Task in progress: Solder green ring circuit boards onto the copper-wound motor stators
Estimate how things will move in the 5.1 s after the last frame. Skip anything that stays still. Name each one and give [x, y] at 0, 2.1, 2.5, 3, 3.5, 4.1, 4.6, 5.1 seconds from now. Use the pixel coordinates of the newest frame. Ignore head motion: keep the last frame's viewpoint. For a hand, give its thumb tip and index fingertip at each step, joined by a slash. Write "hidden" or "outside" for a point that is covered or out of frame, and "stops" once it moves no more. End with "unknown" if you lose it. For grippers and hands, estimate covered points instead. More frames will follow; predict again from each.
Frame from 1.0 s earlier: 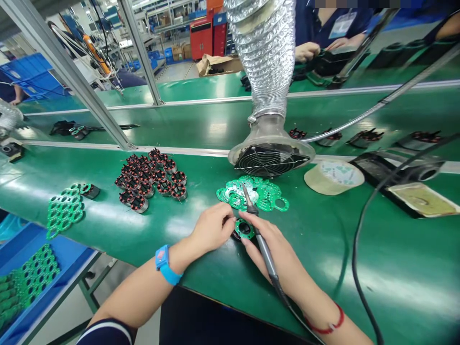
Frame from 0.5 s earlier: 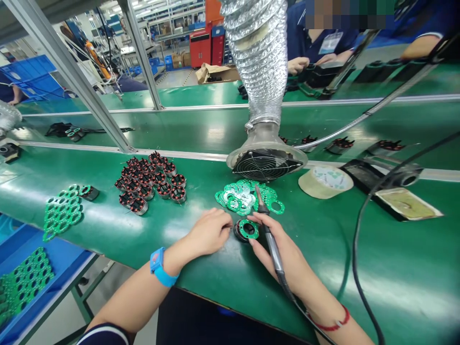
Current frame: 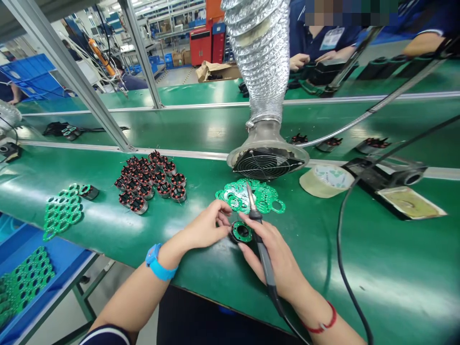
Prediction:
soldering iron: [262, 245] hidden [259, 249] [260, 244] [266, 252] [303, 259] [306, 255] [270, 244]
left hand: [231, 229]/[233, 218] [229, 226]/[228, 229] [228, 226]/[231, 226] [232, 226]/[233, 229] [231, 224]/[230, 227] [226, 224]/[227, 226] [227, 223]/[227, 226] [239, 243]/[240, 218]

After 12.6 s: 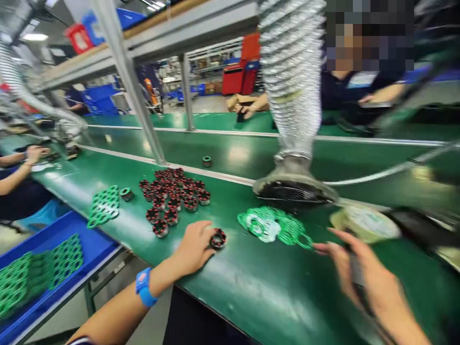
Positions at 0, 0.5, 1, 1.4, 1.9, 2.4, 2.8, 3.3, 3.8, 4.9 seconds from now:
soldering iron: [357, 273] [271, 244] [299, 277] [283, 272] [299, 280] [359, 326] [359, 340] outside outside [347, 340]
copper-wound motor stator: [217, 240] [227, 237] [250, 251] [248, 246] [249, 256] [257, 256] [257, 256] [257, 259] stops
green ring circuit board: hidden hidden [283, 261] [275, 267] [283, 263] [279, 259] stops
left hand: [213, 250]/[215, 235] [235, 249]/[235, 230] [248, 261]/[264, 247] [252, 262]/[256, 238] [248, 270]/[264, 252] [260, 273]/[270, 253] [261, 272]/[270, 252] [261, 274]/[268, 254] [264, 274]/[267, 254] [262, 274]/[264, 253]
right hand: [320, 249]/[316, 238] [265, 245]/[265, 230] [286, 274]/[281, 256] [280, 270]/[270, 252] [289, 277]/[277, 250] [316, 289]/[310, 274] [324, 311]/[316, 303] [322, 311]/[316, 303] [325, 315]/[319, 305] [316, 311]/[315, 292]

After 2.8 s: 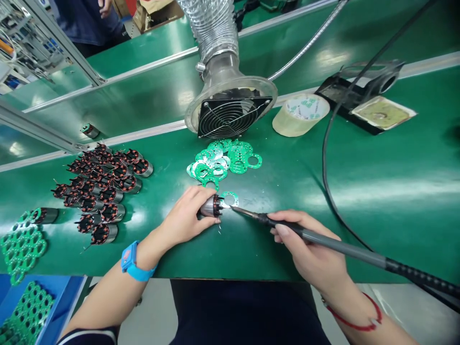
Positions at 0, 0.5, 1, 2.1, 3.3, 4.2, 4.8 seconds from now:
soldering iron: [305, 235] [309, 236] [307, 240] [297, 245] [249, 222] [233, 222] [248, 220]
copper-wound motor stator: [211, 206] [212, 209] [211, 209] [212, 210] [211, 217] [214, 214] [218, 217]
green ring circuit board: [229, 199] [229, 199] [229, 199] [229, 199] [227, 220] [216, 212] [219, 216]
left hand: [219, 220]/[221, 195] [219, 221]/[220, 198] [221, 221]/[219, 199] [221, 220]/[217, 199] [219, 237]/[219, 209] [208, 221]/[220, 202] [218, 225]/[233, 213]
right hand: [276, 225]/[269, 221] [275, 224]/[269, 218] [277, 228]/[271, 222] [270, 230]/[265, 215] [224, 224]/[231, 197] [223, 218]/[218, 197] [241, 218]/[232, 200]

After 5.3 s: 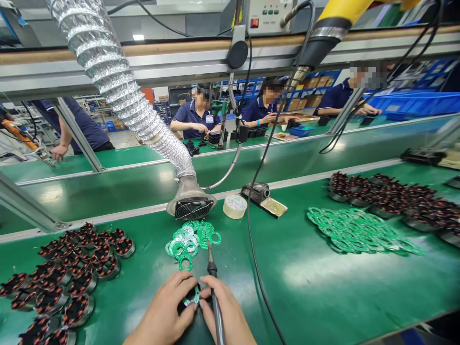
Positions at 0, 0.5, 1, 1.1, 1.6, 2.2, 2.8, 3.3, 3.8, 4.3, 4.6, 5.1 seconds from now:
soldering iron: [216, 305] [201, 301] [201, 294] [199, 299] [220, 288] [227, 292] [210, 283] [203, 295] [201, 294] [194, 302] [201, 308] [222, 295]
copper-wound motor stator: [190, 297] [188, 292] [185, 284] [185, 285] [188, 285] [188, 285] [189, 279] [185, 286] [184, 286] [184, 288] [184, 288] [186, 283]
green ring circuit board: [192, 296] [189, 290] [188, 283] [187, 283] [190, 282] [191, 283] [193, 275] [188, 283] [187, 283] [186, 286] [187, 286] [189, 279]
left hand: [189, 304]/[200, 285] [181, 308]/[187, 267] [184, 281]/[180, 282] [185, 281]/[180, 282] [179, 274]/[178, 278] [178, 273]/[176, 278] [186, 286]/[180, 291] [182, 285]/[179, 285] [175, 303]/[178, 294] [186, 283]/[182, 286] [181, 282]/[180, 285] [175, 275]/[176, 279]
right hand: [210, 300]/[200, 279] [206, 305]/[183, 279] [189, 295]/[183, 270] [190, 296]/[180, 274] [205, 285]/[200, 267] [213, 289]/[207, 274] [193, 286]/[194, 259] [190, 294]/[184, 267] [191, 296]/[182, 268] [186, 306]/[175, 279] [191, 301]/[178, 279] [208, 291]/[201, 275]

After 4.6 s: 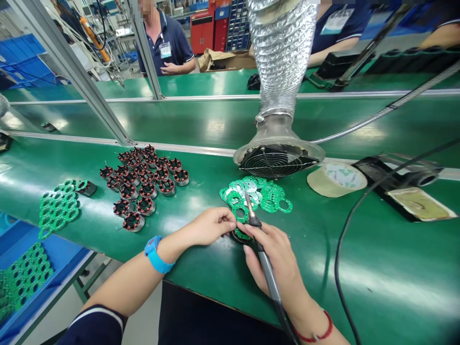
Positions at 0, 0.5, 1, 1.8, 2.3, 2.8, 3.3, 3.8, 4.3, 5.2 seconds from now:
soldering iron: [264, 261] [302, 266] [307, 269] [271, 244] [258, 256] [289, 258] [308, 267] [302, 260] [274, 248] [273, 251]
copper-wound motor stator: [241, 234] [243, 230] [243, 230] [247, 226] [242, 233] [244, 232] [244, 233] [245, 232] [244, 232] [249, 228]
green ring circuit board: [242, 232] [244, 227] [244, 228] [250, 224] [243, 232] [246, 230] [246, 230] [247, 231] [246, 230] [251, 226]
left hand: [236, 227]/[234, 228] [231, 218]/[231, 221] [230, 218]/[230, 221] [234, 229]/[234, 228] [238, 227]/[237, 229] [235, 222]/[232, 226] [232, 225]/[230, 229] [230, 225]/[230, 231] [237, 229]/[236, 220] [247, 243]/[247, 217]
right hand: [248, 247]/[243, 226] [277, 251]/[272, 234] [281, 256]/[273, 242] [248, 236]/[255, 216] [246, 243]/[239, 225] [266, 241]/[268, 223] [286, 255]/[277, 243] [277, 245]/[277, 228] [251, 233]/[256, 214] [254, 233]/[257, 218]

